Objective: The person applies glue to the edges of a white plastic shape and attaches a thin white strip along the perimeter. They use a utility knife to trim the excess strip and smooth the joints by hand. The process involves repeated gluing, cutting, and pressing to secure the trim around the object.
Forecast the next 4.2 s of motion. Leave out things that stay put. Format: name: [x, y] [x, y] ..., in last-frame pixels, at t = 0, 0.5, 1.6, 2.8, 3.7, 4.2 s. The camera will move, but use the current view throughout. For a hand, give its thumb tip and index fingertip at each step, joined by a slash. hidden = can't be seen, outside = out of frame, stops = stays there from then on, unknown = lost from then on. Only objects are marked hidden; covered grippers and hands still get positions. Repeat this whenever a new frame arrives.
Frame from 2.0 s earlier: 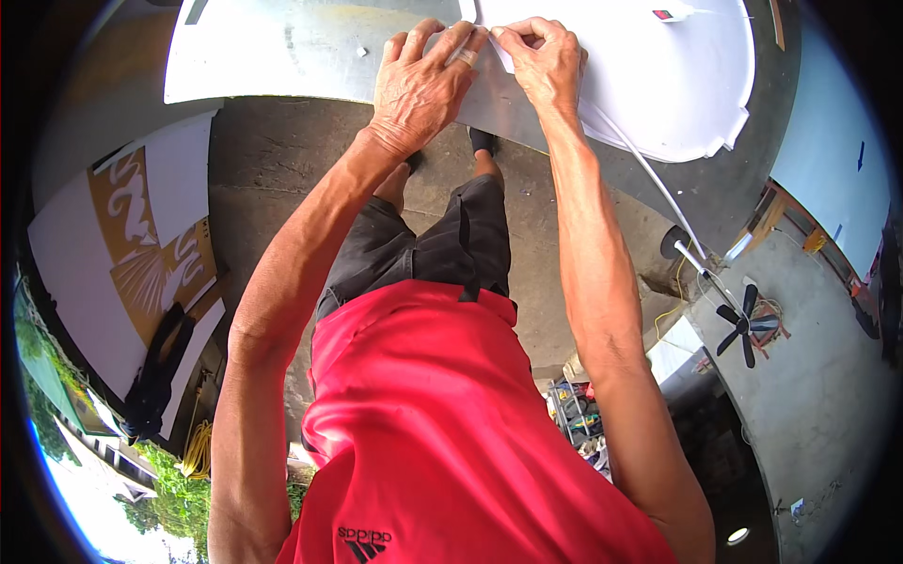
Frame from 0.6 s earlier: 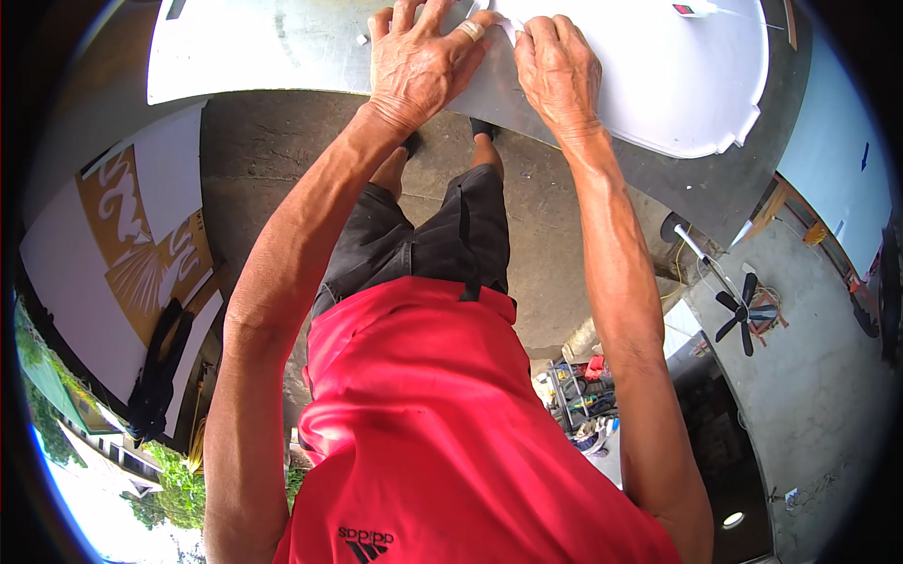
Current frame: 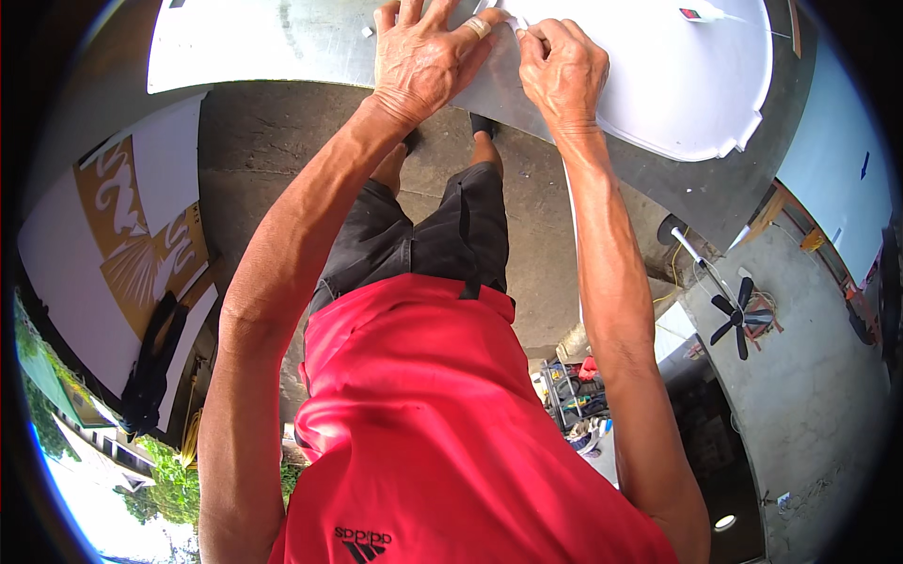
thin white plastic strip: [569, 176] [592, 146] [578, 155] [565, 160] stops

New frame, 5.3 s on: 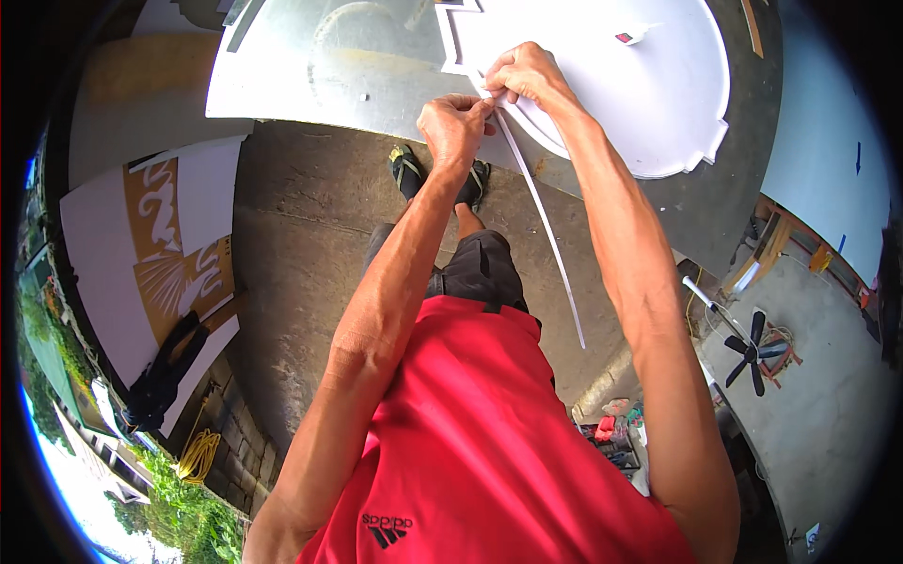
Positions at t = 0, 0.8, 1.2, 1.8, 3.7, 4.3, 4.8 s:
small white glue bottle with red label: [631, 35] [631, 35] [631, 35] [631, 50] [582, 118] [585, 122] [591, 133]
right hand: [490, 86]/[492, 81] [497, 78]/[496, 78] [624, 60]/[662, 56] [631, 56]/[624, 47] [574, 134]/[575, 117] [577, 138]/[579, 120] [584, 148]/[584, 131]

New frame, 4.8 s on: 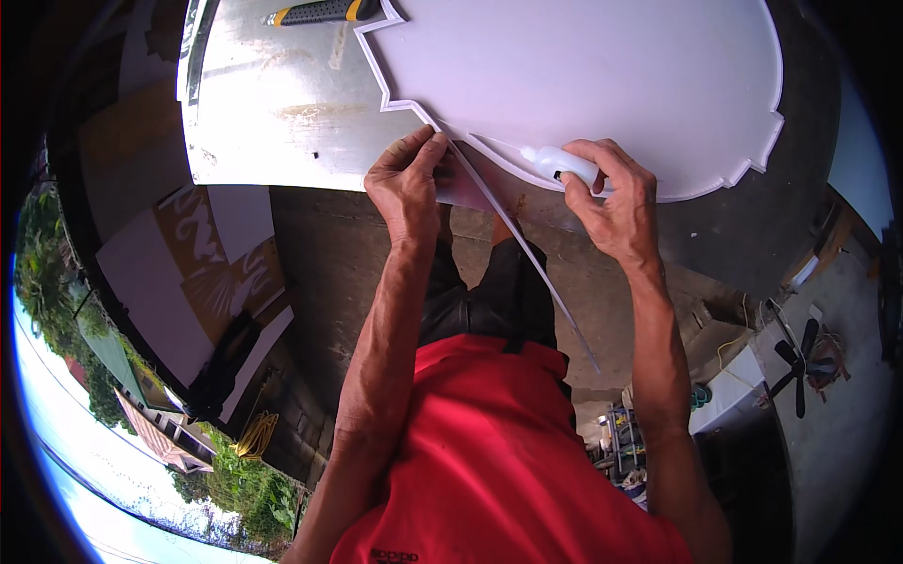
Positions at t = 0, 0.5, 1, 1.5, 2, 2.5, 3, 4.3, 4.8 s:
thin white plastic strip: [519, 240] [522, 240] [525, 245] [524, 245] [533, 253] [540, 243] [546, 226] [519, 230] [509, 225]
small white glue bottle with red label: [566, 166] [571, 176] [627, 122] [624, 49] [620, 57] stops
yellow and black utility knife: [325, 11] [325, 11] [325, 11] [325, 11] [325, 11] [325, 11] [325, 11] [318, 10] [386, 69]
left hand: [440, 136]/[434, 130] [440, 134]/[433, 129] [443, 131]/[437, 130] [450, 128]/[430, 130] [456, 125]/[447, 129] [463, 126]/[456, 129] [386, 89]/[381, 75] [456, 175]/[467, 122] [459, 186]/[446, 140]
right hand: [572, 175]/[571, 151] [578, 184]/[579, 159] [632, 135]/[620, 101] [609, 59]/[628, 45] [484, 101]/[503, 102] [459, 100]/[482, 96] [469, 99]/[489, 96] [350, 14]/outside [404, 83]/[436, 71]

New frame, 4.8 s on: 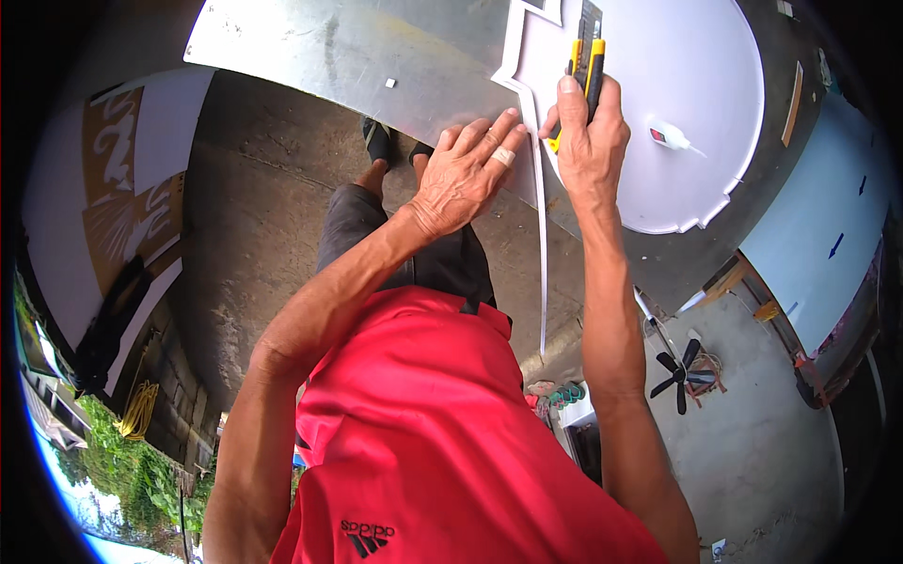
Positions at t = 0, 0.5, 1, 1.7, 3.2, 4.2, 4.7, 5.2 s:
thin white plastic strip: [543, 219] [525, 110] [527, 123] [536, 251] [530, 228] [530, 228] [530, 230] [536, 225]
yellow and black utility knife: [583, 73] [510, 127] [544, 144] [563, 172] [564, 158] [564, 103] stops
left hand: [499, 170]/[522, 131] [500, 103]/[475, 85] [493, 119]/[478, 108] [534, 141]/[518, 132] [531, 134]/[517, 131] [532, 136]/[522, 135] stops
right hand: [552, 78]/[564, 80] [495, 146]/[517, 151] [520, 153]/[534, 155] [537, 176]/[558, 170] [536, 165]/[558, 163] [528, 116]/[563, 118] [526, 106]/[559, 112] [525, 104]/[564, 114]

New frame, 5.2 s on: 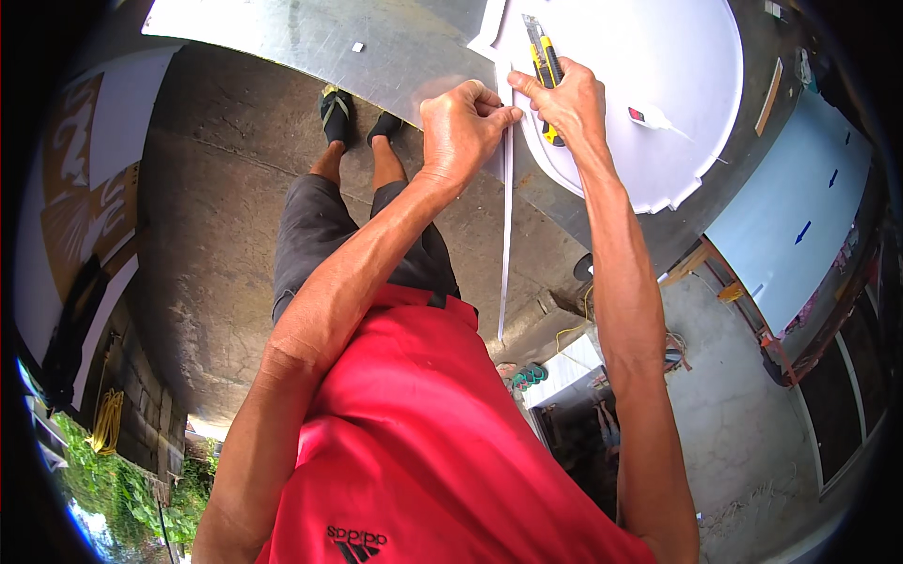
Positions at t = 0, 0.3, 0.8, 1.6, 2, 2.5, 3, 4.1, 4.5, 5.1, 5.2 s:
yellow and black utility knife: [546, 73] [546, 72] [544, 73] [563, 93] [581, 66] [589, 76] stops
left hand: [515, 110]/[496, 104] [510, 101]/[493, 102] [503, 100]/[491, 102] [506, 102]/[485, 116] [505, 101]/[489, 115] [508, 98]/[491, 113] [509, 98]/[492, 109] [506, 99]/[493, 110] [508, 98]/[494, 108] [500, 99]/[492, 111] [499, 96]/[492, 108]
right hand: [501, 78]/[540, 90] [504, 79]/[541, 87] [499, 78]/[537, 86] [540, 103]/[567, 93] [549, 82]/[574, 69] [492, 70]/[519, 81] [495, 71]/[524, 76] [498, 63]/[528, 87] [501, 65]/[524, 83] [513, 98]/[516, 99] [510, 97]/[515, 100]

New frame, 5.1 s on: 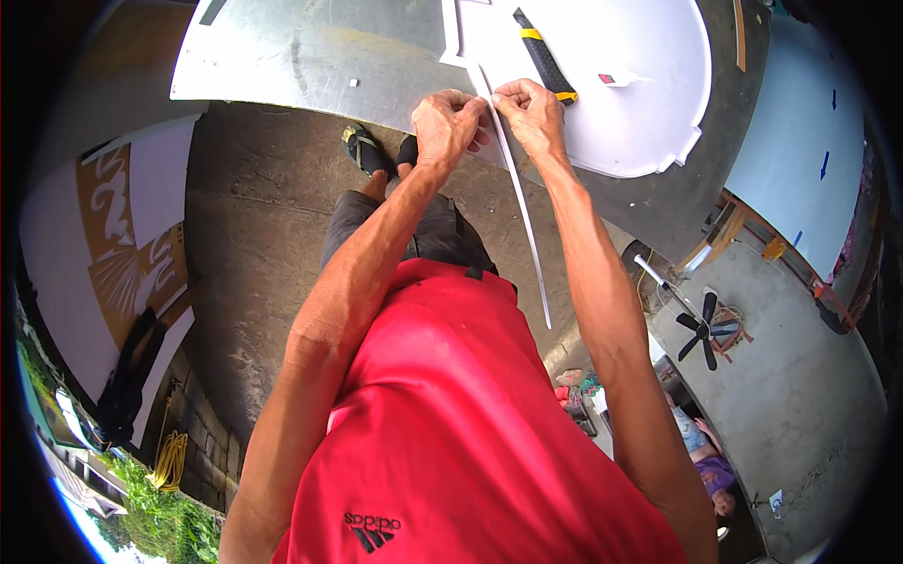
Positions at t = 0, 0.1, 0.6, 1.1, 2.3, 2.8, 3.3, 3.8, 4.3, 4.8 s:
thin white plastic strip: [519, 193] [520, 194] [510, 197] [465, 119] [526, 228] [519, 210] [520, 213] [510, 192] stops
left hand: [482, 99]/[480, 112] [480, 97]/[479, 109] [482, 84]/[460, 86] [476, 86]/[456, 90] [474, 94]/[486, 89] [478, 81]/[480, 80] [480, 84]/[478, 82] [469, 111]/[474, 92] [506, 182]/[493, 141] [520, 161]/[482, 117]
right hand: [495, 96]/[499, 97] [493, 96]/[498, 98] [487, 99]/[494, 100] [495, 132]/[504, 119] [491, 121]/[497, 106] [485, 108]/[491, 96] [486, 107]/[491, 96] [543, 154]/[545, 144] [609, 179]/[620, 162] [584, 168]/[598, 171]

